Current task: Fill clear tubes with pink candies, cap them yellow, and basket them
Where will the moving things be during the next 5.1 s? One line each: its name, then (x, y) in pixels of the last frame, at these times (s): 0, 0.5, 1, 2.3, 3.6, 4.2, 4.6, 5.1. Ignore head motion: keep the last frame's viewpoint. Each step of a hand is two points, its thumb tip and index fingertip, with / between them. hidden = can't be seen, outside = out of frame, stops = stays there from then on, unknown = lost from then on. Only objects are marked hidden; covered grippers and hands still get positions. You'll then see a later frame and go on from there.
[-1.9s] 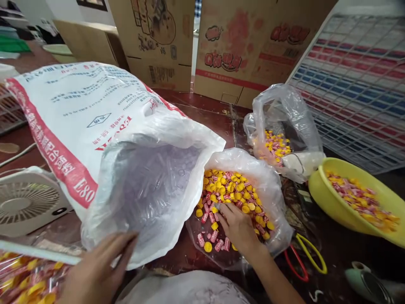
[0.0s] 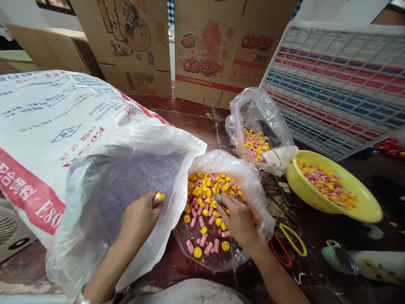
bunch of clear tubes with yellow caps: (158, 199) (140, 222) (170, 258) (136, 232) (160, 249) (164, 265) (161, 266) hidden
yellow cap with pink candy: (158, 198) (138, 223) (170, 257) hidden hidden hidden hidden hidden
left hand: (164, 202)/(162, 207) (160, 216)/(158, 212) (190, 262)/(187, 262) (142, 232)/(142, 231) (171, 235)/(177, 238) (178, 253)/(183, 254) (173, 254)/(178, 263) outside
right hand: (216, 204)/(215, 205) (209, 210)/(207, 215) (188, 234)/(198, 244) (192, 222)/(184, 222) (178, 271)/(182, 263) (166, 291)/(165, 228) (162, 276)/(162, 233) unknown

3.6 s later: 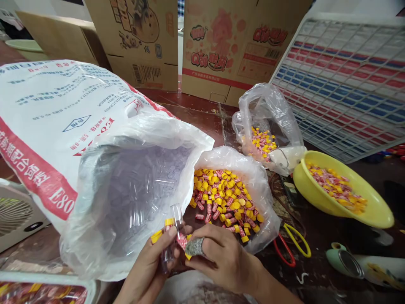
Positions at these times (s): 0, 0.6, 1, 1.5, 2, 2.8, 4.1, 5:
bunch of clear tubes with yellow caps: (166, 241) (171, 256) (168, 256) hidden hidden hidden hidden hidden
bunch of clear tubes with yellow caps: hidden hidden hidden hidden hidden (171, 230) (116, 253) (151, 250)
left hand: (178, 227)/(182, 231) (186, 245)/(188, 247) (180, 246)/(183, 255) outside (80, 260)/(87, 245) (171, 237)/(171, 226) (117, 249)/(126, 236) (167, 239)/(163, 229)
right hand: (185, 263)/(189, 255) (173, 280)/(172, 221) (168, 266)/(169, 225) unknown

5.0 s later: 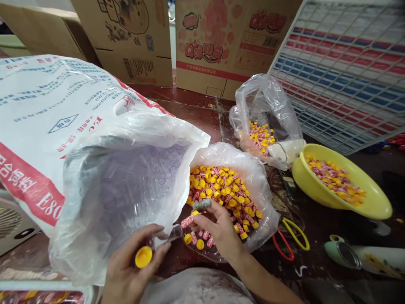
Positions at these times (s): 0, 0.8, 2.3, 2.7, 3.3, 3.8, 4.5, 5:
bunch of clear tubes with yellow caps: (146, 254) (166, 266) (168, 251) (172, 248) outside hidden hidden hidden
left hand: (163, 242)/(158, 231) (165, 242)/(171, 236) (188, 250)/(195, 244) (183, 233)/(191, 229) outside unknown
right hand: (194, 215)/(195, 212) (191, 257)/(194, 215) (189, 217)/(188, 221) (175, 274)/(184, 231) unknown

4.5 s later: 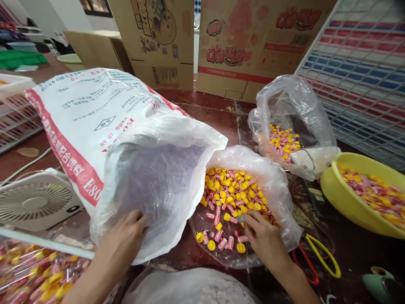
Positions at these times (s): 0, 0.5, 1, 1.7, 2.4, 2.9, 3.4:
bunch of clear tubes with yellow caps: hidden (153, 234) (196, 240) (150, 230) (177, 250) (184, 248) (153, 232)
yellow cap with pink candy: hidden (209, 225) (197, 235) (150, 229) (177, 248) (178, 246) hidden
left hand: (143, 220)/(149, 219) (163, 235)/(163, 222) (199, 249)/(201, 237) (146, 228)/(151, 231) (200, 248)/(198, 254) (201, 245)/(200, 251) (151, 235)/(157, 231)
right hand: (248, 223)/(242, 225) (213, 228)/(215, 221) (188, 260)/(193, 224) (234, 223)/(230, 221) (199, 239)/(194, 229) (182, 277)/(186, 237) (215, 206)/(218, 205)

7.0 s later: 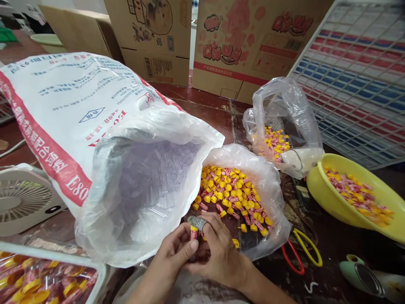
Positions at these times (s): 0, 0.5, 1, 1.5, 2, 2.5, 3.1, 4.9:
bunch of clear tubes with yellow caps: (194, 237) (154, 217) (159, 237) (190, 245) (180, 237) (157, 199) (153, 227) hidden
yellow cap with pink candy: (194, 233) (155, 216) (159, 237) (189, 243) (174, 237) hidden hidden hidden
left hand: (203, 238)/(203, 237) (151, 213)/(158, 210) (173, 238)/(173, 232) (209, 251)/(204, 256) (195, 238)/(191, 241) (153, 198)/(150, 200) (176, 228)/(174, 215) (144, 220)/(148, 216)
right hand: (180, 259)/(191, 227) (246, 225)/(244, 225) (231, 212)/(229, 211) (203, 252)/(203, 230) (189, 270)/(200, 220) (226, 214)/(224, 215) (216, 223)/(215, 216) (222, 229)/(220, 228)

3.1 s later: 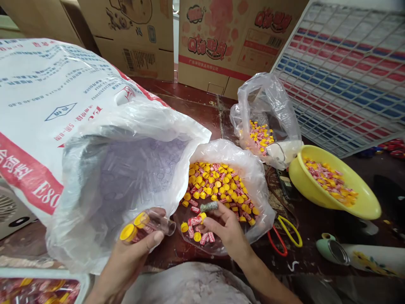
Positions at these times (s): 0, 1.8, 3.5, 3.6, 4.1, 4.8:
bunch of clear tubes with yellow caps: hidden hidden (145, 215) (150, 219) (124, 240) (170, 262)
left hand: (162, 227)/(161, 215) (128, 223)/(134, 218) (146, 214)/(146, 217) (150, 219)/(152, 224) (149, 230)/(148, 220) (185, 248)/(189, 234)
right hand: (203, 218)/(203, 211) (211, 223)/(210, 223) (219, 204)/(218, 210) (217, 207)/(216, 208) (203, 204)/(202, 199) (170, 265)/(169, 233)

